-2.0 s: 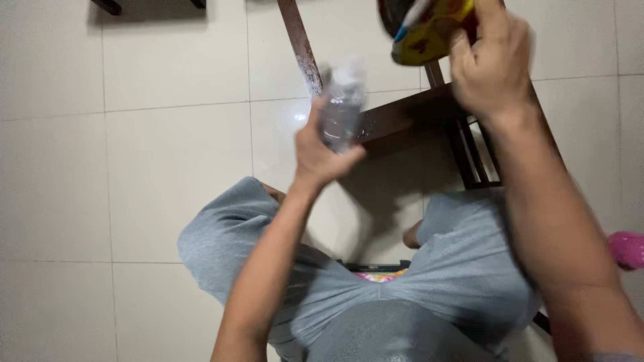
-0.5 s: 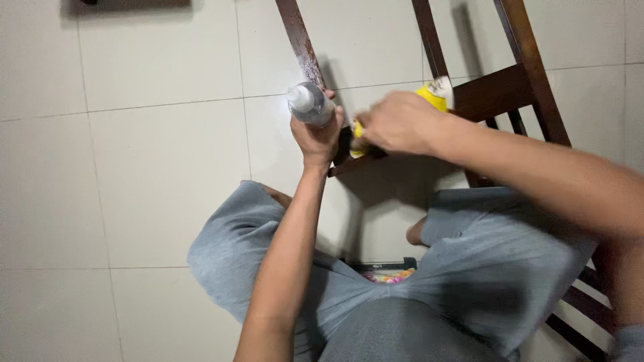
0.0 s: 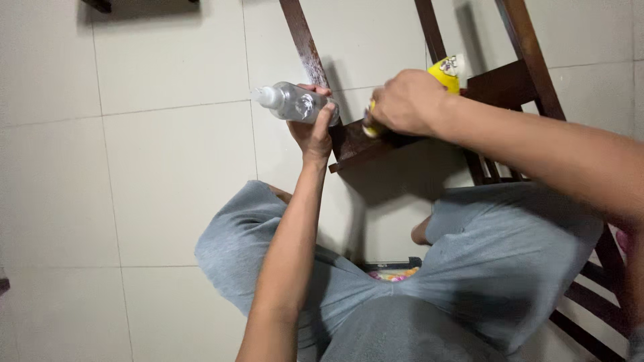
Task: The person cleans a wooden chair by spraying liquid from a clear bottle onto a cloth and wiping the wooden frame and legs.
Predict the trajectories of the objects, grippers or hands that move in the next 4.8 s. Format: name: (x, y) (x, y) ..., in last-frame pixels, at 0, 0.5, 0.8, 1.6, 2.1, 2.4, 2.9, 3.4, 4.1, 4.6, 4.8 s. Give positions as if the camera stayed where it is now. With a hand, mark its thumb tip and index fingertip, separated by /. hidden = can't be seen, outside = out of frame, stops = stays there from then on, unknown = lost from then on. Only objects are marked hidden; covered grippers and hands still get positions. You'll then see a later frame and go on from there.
yellow patterned cloth: (417, 95) (404, 111) (406, 102) (409, 115) (423, 85) (437, 97) (430, 86) (440, 101) (426, 111) (419, 113) (408, 103)
dark wooden slat-back chair: (465, 101) (458, 102) (459, 97) (466, 98) (466, 100) (451, 105) (468, 100) (457, 109) (461, 108) (468, 100) (460, 102)
left hand: (332, 104)/(308, 87) (332, 105)/(314, 86) (333, 106)/(314, 85) (327, 108)/(310, 87) (330, 105)/(313, 86) (330, 106)/(314, 86) (336, 105)/(320, 85) (338, 108)/(321, 88) stops
right hand: (384, 120)/(381, 120) (371, 128)/(373, 125) (379, 120)/(383, 115) (375, 135)/(379, 131) (391, 111)/(395, 109) (402, 120)/(406, 114) (395, 114)/(396, 109) (413, 121)/(410, 118) (393, 133)/(391, 129) (376, 137)/(383, 134) (371, 121)/(377, 118)

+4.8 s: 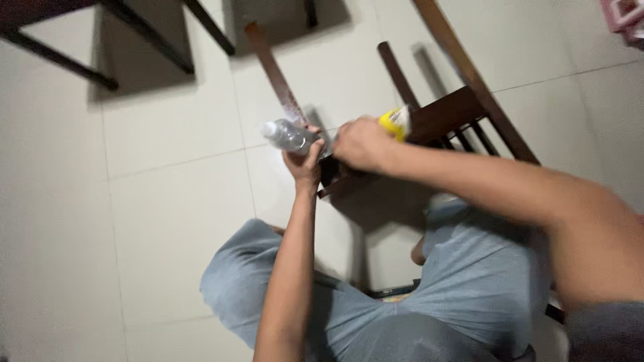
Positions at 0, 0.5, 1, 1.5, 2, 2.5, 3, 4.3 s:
clear spray bottle: (292, 138) (292, 139) (292, 138) (310, 124) (327, 110) (323, 120) (321, 124) (304, 112)
yellow patterned cloth: (380, 133) (375, 148) (382, 131) (403, 108) (478, 159) (464, 137) (461, 109) (411, 158)
dark wooden slat-back chair: (423, 127) (420, 133) (419, 132) (409, 138) (410, 135) (405, 134) (390, 131) (433, 123)
left hand: (321, 141)/(306, 128) (318, 141)/(304, 128) (318, 142)/(306, 128) (337, 136)/(323, 125) (321, 138)/(314, 121) (313, 142)/(303, 132) (301, 140)/(285, 132) (288, 128)/(303, 98)
right hand: (351, 151)/(356, 148) (350, 165)/(355, 166) (356, 159)/(360, 152) (371, 122)/(355, 109) (524, 132)/(489, 121) (513, 119)/(477, 108) (514, 86)/(482, 72) (402, 166)/(386, 154)

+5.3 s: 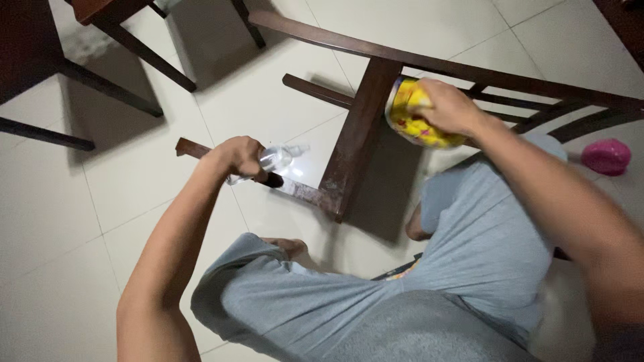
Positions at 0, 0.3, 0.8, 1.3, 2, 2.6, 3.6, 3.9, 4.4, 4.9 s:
clear spray bottle: (270, 161) (277, 156) (283, 161) (322, 167) (375, 191) (337, 149) (337, 151) (341, 156) stops
yellow patterned cloth: (423, 114) (369, 129) (365, 118) (358, 79) (424, 77) (450, 124) stops
dark wooden slat-back chair: (362, 131) (355, 132) (360, 126) (365, 113) (395, 112) (369, 110) stops
left hand: (259, 177)/(254, 170) (272, 175)/(270, 173) (278, 179)/(275, 176) (324, 189)/(320, 183) (375, 212)/(376, 202) (336, 141)/(341, 114) (359, 140)/(348, 101) (360, 143)/(356, 113) stops
right hand: (416, 109)/(410, 85) (371, 117)/(375, 128) (358, 132)/(363, 118) (363, 94)/(362, 80) (429, 87)/(412, 67) (441, 133)/(424, 112) (450, 132)/(434, 102) stops

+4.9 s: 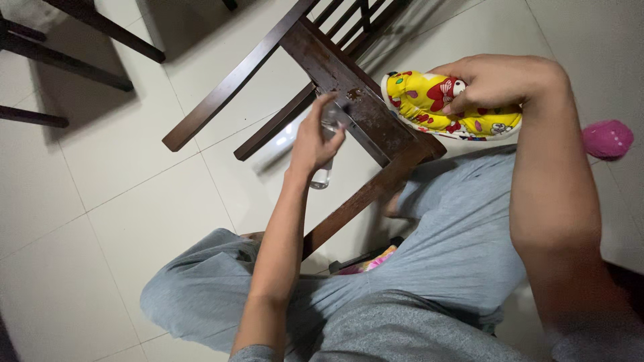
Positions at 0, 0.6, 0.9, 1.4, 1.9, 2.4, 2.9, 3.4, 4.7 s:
clear spray bottle: (325, 146) (326, 147) (320, 143) (310, 137) (309, 135) (311, 140) (311, 139) (310, 136) (306, 136)
yellow patterned cloth: (450, 106) (442, 103) (405, 137) (378, 138) (377, 135) (376, 141) (373, 138) (379, 141) (373, 135)
left hand: (343, 129)/(335, 97) (344, 130)/(337, 97) (336, 123)/(320, 86) (319, 115)/(295, 82) (321, 113)/(297, 78) (324, 117)/(302, 84) stops
right hand: (443, 116)/(428, 82) (420, 97)/(415, 63) (400, 126)/(398, 95) (378, 123)/(360, 95) (379, 136)/(369, 106) (381, 155)/(363, 113) (371, 150)/(361, 104) (386, 153)/(369, 108) (379, 151)/(366, 105)

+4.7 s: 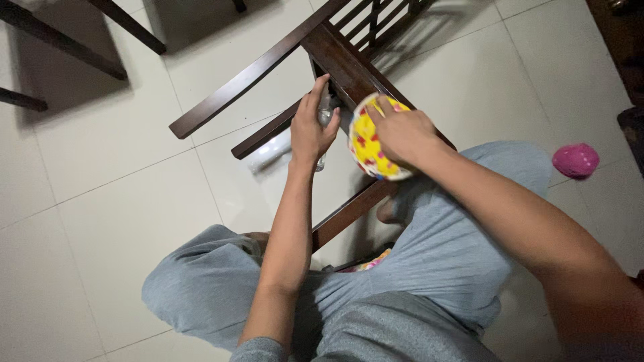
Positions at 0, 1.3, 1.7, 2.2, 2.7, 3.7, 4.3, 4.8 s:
yellow patterned cloth: (382, 137) (383, 132) (392, 139) (390, 152) (397, 158) (380, 142) (375, 130) (374, 126)
right hand: (388, 152)/(378, 108) (383, 138)/(372, 100) (391, 137)/(391, 121) (388, 151)/(390, 119) (395, 155)/(390, 136) (373, 134)/(371, 105) (361, 136)/(357, 104) (358, 142)/(357, 106)

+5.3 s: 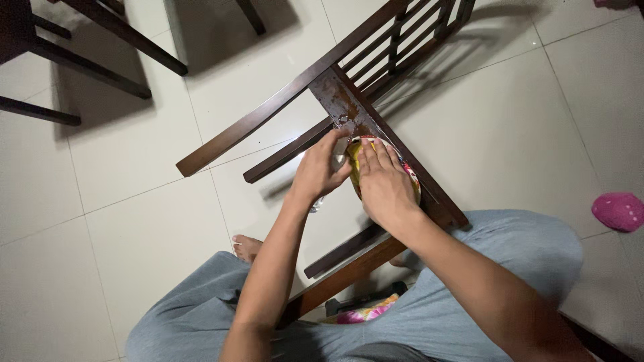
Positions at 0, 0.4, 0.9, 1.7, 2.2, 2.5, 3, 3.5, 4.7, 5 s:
clear spray bottle: (325, 175) (328, 171) (322, 179) (328, 180) (327, 178) (332, 184) (337, 204) (311, 192) (291, 188) (292, 187)
yellow patterned cloth: (382, 172) (383, 171) (375, 168) (361, 136) (364, 144) (381, 174) (343, 159) (355, 182) (352, 168) (358, 177)
dark wooden slat-back chair: (381, 148) (383, 149) (384, 154) (392, 151) (391, 153) (393, 163) (373, 165) (377, 176) (391, 182) (393, 184)
left hand: (347, 162)/(345, 129) (344, 155)/(335, 123) (331, 163)/(309, 136) (338, 164)/(315, 138) (341, 163)/(316, 138) (341, 166)/(318, 139) (343, 185)/(310, 173) (319, 174)/(292, 154) (300, 165)/(280, 137) (299, 163)/(280, 135)
right hand: (370, 178)/(365, 148) (367, 176)/(366, 147) (361, 160)/(354, 135) (349, 127)/(359, 101) (358, 138)/(362, 119) (375, 166)/(380, 137) (338, 151)/(338, 124) (349, 174)/(352, 149) (350, 162)/(345, 135) (358, 171)/(358, 139)

